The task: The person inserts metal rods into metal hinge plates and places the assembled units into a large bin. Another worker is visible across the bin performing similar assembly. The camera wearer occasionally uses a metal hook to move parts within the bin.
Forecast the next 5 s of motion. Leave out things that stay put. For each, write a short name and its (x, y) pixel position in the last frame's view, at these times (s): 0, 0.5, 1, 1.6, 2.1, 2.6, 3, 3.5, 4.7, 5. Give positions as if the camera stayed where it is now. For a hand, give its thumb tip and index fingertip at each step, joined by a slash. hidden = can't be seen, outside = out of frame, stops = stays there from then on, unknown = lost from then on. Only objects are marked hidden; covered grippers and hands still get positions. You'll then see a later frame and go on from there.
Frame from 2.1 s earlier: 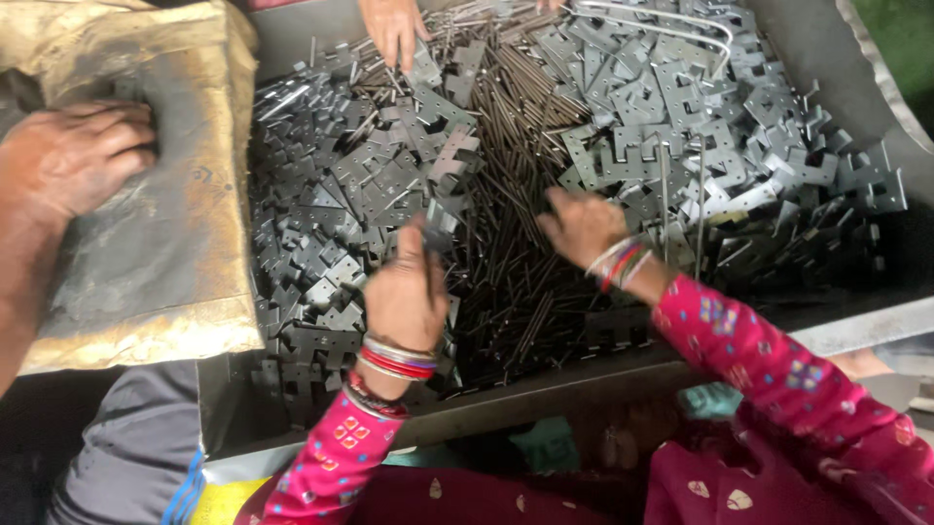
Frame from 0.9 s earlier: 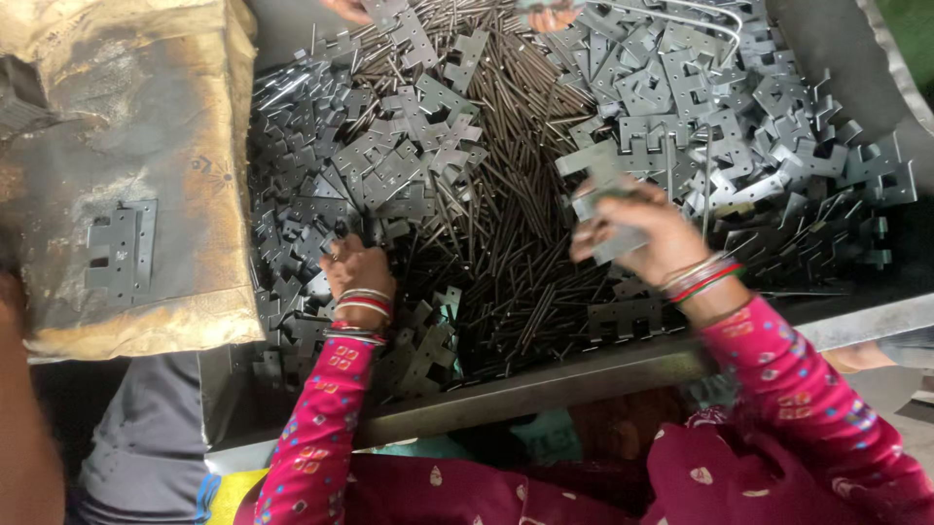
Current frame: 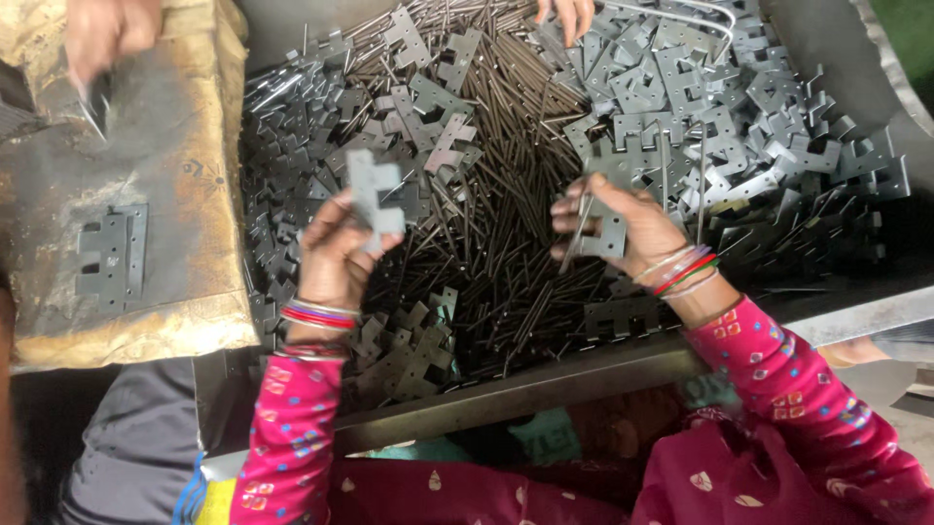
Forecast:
two-knuckle hinge plate: (375, 198) (445, 224) (280, 249) (66, 281) stops
three-knuckle hinge plate: hidden hidden (641, 137) (638, 179) (484, 349) (487, 333) (593, 235) hidden hidden hidden
two-knuckle hinge plate: hidden hidden hidden hidden (453, 263) (438, 263) (415, 243) (483, 252) (145, 213) (131, 172)
left hand: (366, 227)/(363, 189) (430, 258)/(431, 229) (57, 257)/(19, 249) (466, 312)/(437, 298) (435, 263)/(430, 257) (429, 248)/(427, 251) (397, 225)/(410, 224) (473, 281)/(470, 245) (159, 252)/(130, 224) (145, 213)/(120, 188)
right hand: (602, 187)/(581, 197) (525, 264)/(531, 229) (618, 187)/(624, 160) (654, 168)/(633, 169) (513, 348)/(498, 338) (493, 337)/(488, 325) (573, 219)/(553, 222) (563, 265)/(579, 245) (623, 232)/(618, 228) (618, 234)/(614, 229)

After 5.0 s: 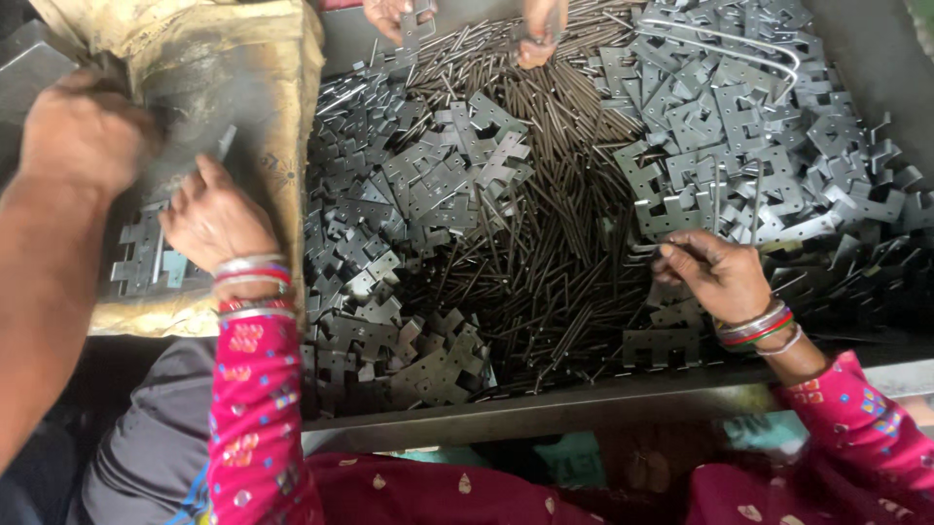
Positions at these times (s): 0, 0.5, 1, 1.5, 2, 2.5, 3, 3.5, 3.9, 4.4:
three-knuckle hinge plate: (652, 248) (652, 238) (656, 261) (526, 327) (662, 268) hidden hidden hidden hidden hidden
two-knuckle hinge plate: hidden hidden hidden (481, 278) (464, 236) (539, 271) (483, 231) (202, 145) (195, 173) hidden
three-knuckle hinge plate: hidden hidden hidden hidden hidden hidden (621, 224) (642, 239) (682, 206) (588, 276)
left hand: (222, 188)/(204, 164) (408, 245)/(406, 239) (472, 333)/(467, 321) (473, 263)/(464, 260) (451, 247)/(448, 225) (524, 297)/(529, 273) (458, 266)/(466, 235) (189, 168)/(172, 158) (449, 286)/(431, 281) (461, 316)/(443, 301)
right hand: (669, 254)/(664, 248) (702, 248)/(694, 220) (629, 273)/(611, 253) (542, 339)/(538, 322) (639, 246)/(624, 247) (587, 294)/(598, 265) (641, 219)/(645, 213) (662, 251)/(652, 240) (711, 236)/(705, 207) (571, 303)/(566, 289)

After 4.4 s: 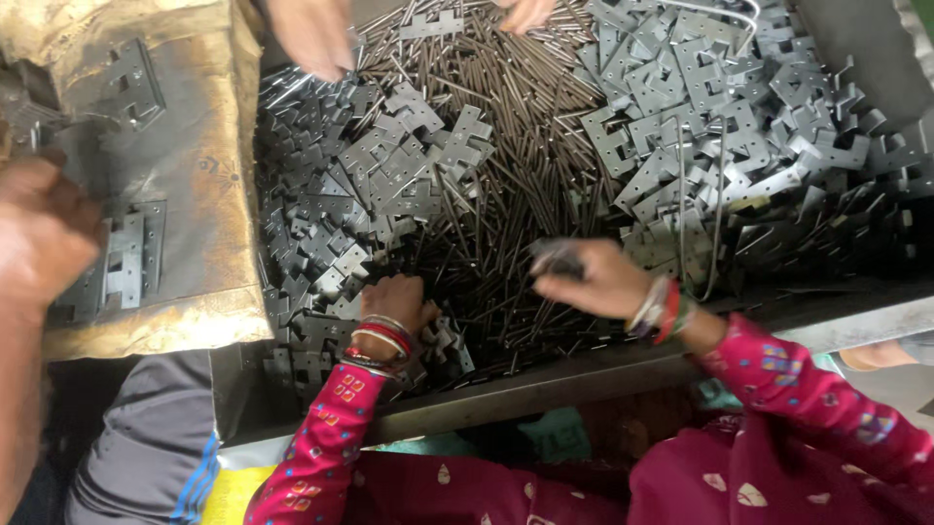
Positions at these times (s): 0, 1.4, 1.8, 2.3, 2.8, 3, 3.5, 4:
three-knuckle hinge plate: (558, 260) (522, 253) hidden hidden hidden hidden hidden hidden
two-knuckle hinge plate: hidden (508, 257) (234, 152) (130, 248) hidden hidden hidden hidden
three-knuckle hinge plate: hidden hidden hidden hidden (623, 214) (520, 270) (519, 229) (525, 257)
two-knuckle hinge plate: hidden hidden hidden hidden hidden (333, 199) (376, 204) (513, 261)
left hand: (436, 310)/(416, 297) (501, 292)/(502, 264) (243, 193)/(223, 165) (300, 223)/(292, 204) (355, 252)/(347, 233) (360, 233)/(337, 214) (359, 242)/(365, 201) (523, 284)/(513, 250)
right hand: (543, 288)/(537, 275) (515, 276)/(526, 239) (630, 205)/(622, 187) (614, 205)/(604, 196) (607, 188)/(592, 209) (508, 288)/(518, 278) (502, 258)/(506, 253) (507, 259)/(518, 239)

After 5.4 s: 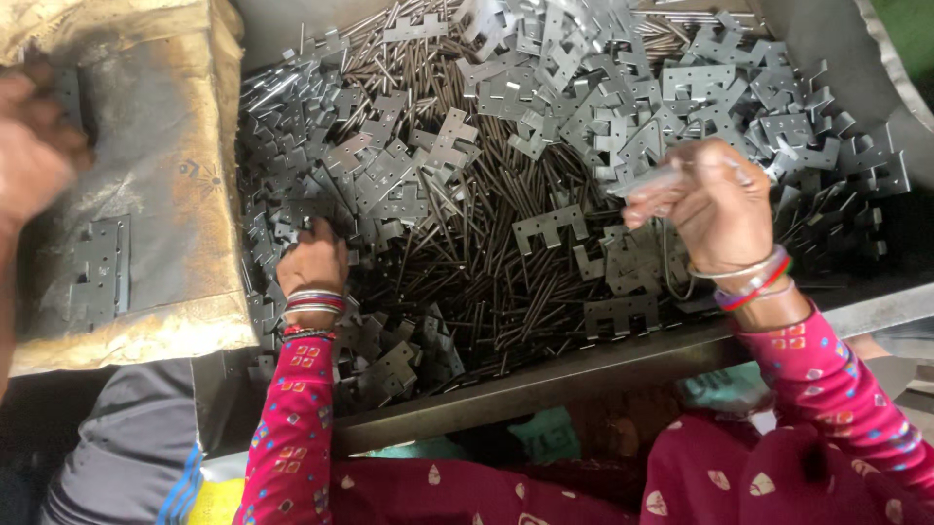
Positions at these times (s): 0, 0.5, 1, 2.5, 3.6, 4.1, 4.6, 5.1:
three-knuckle hinge plate: (652, 184) (546, 244) (604, 205) hidden hidden hidden hidden hidden
two-knuckle hinge plate: (309, 213) (426, 253) (389, 243) hidden (92, 275) hidden hidden hidden
three-knuckle hinge plate: hidden hidden hidden (566, 213) (572, 216) (519, 260) hidden hidden
two-knuckle hinge plate: hidden hidden hidden hidden (407, 263) (505, 275) (109, 211) (115, 212)
left hand: (342, 243)/(321, 232) (398, 232)/(404, 230) (386, 221)/(395, 220) (408, 319)/(404, 306) (392, 255)/(383, 223) (516, 293)/(501, 252) (118, 232)/(103, 213) (447, 321)/(425, 309)
right hand: (688, 162)/(676, 159) (536, 262)/(523, 250) (581, 196)/(570, 203) (570, 217)/(559, 204) (550, 262)/(553, 249) (512, 264)/(499, 263) (583, 281)/(605, 267) (600, 253)/(581, 253)

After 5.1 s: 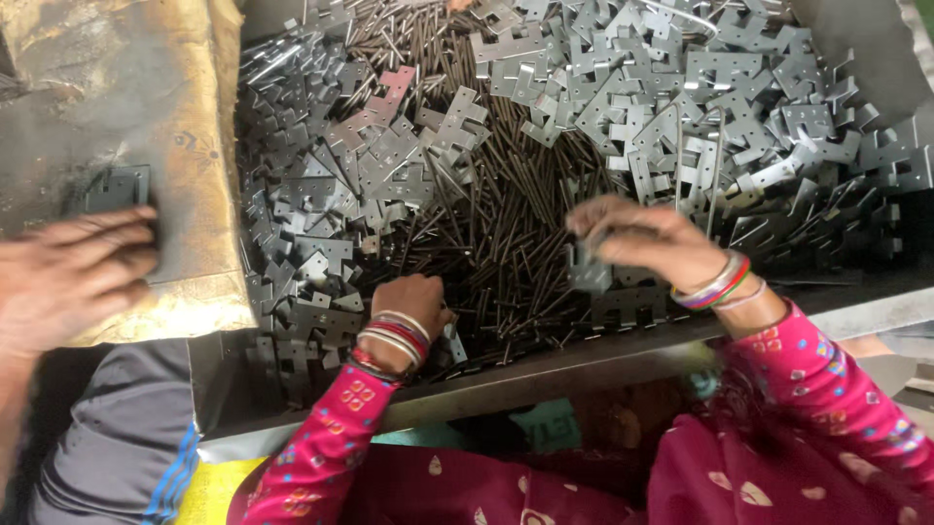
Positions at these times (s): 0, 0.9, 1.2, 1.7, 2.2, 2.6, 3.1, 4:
three-knuckle hinge plate: (591, 254) (523, 272) (601, 242) hidden hidden hidden hidden hidden
two-knuckle hinge plate: hidden (407, 207) (483, 240) (339, 175) (127, 215) (127, 215) hidden hidden
three-knuckle hinge plate: hidden hidden hidden hidden (630, 236) (619, 218) (667, 201) (518, 264)
two-knuckle hinge plate: hidden hidden hidden hidden hidden hidden (464, 277) (505, 270)
left hand: (451, 313)/(430, 301) (374, 242)/(385, 202) (465, 260)/(468, 228) (318, 235)/(321, 216) (244, 225)/(236, 199) (465, 322)/(448, 324) (450, 278)/(440, 288) (511, 287)/(504, 254)
right hand: (614, 249)/(593, 248) (520, 296)/(526, 282) (588, 226)/(562, 230) (594, 253)/(617, 238) (619, 274)/(624, 251) (652, 208)/(643, 204) (652, 193)/(633, 192) (515, 290)/(520, 252)

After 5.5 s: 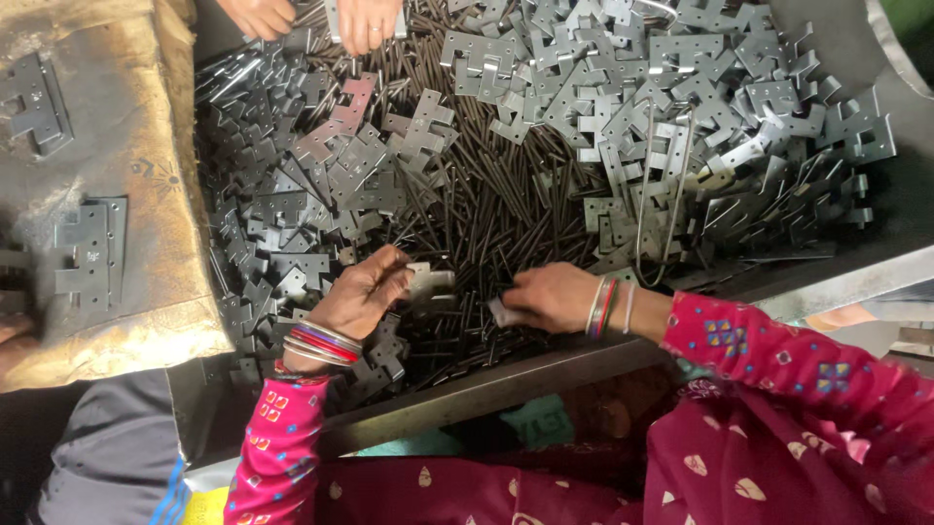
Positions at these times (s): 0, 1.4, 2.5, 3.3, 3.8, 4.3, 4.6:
two-knuckle hinge plate: (426, 287) (43, 251) (25, 290) (25, 290) hidden hidden hidden
three-knuckle hinge plate: hidden (587, 296) (482, 336) (502, 266) hidden hidden hidden
two-knuckle hinge plate: hidden hidden (418, 286) (492, 279) outside outside outside
three-knuckle hinge plate: hidden hidden hidden hidden hidden (568, 196) (571, 222)
left hand: (406, 274)/(409, 268) (40, 257)/outside (382, 246)/(396, 252) (505, 303)/(490, 255) (14, 250)/outside (238, 245)/(245, 212) (414, 340)/(412, 332)
right hand: (513, 323)/(517, 307) (592, 305)/(579, 277) (498, 340)/(483, 320) (489, 272)/(491, 250) (584, 226)/(598, 193) (586, 235)/(588, 215) (608, 217)/(599, 184)

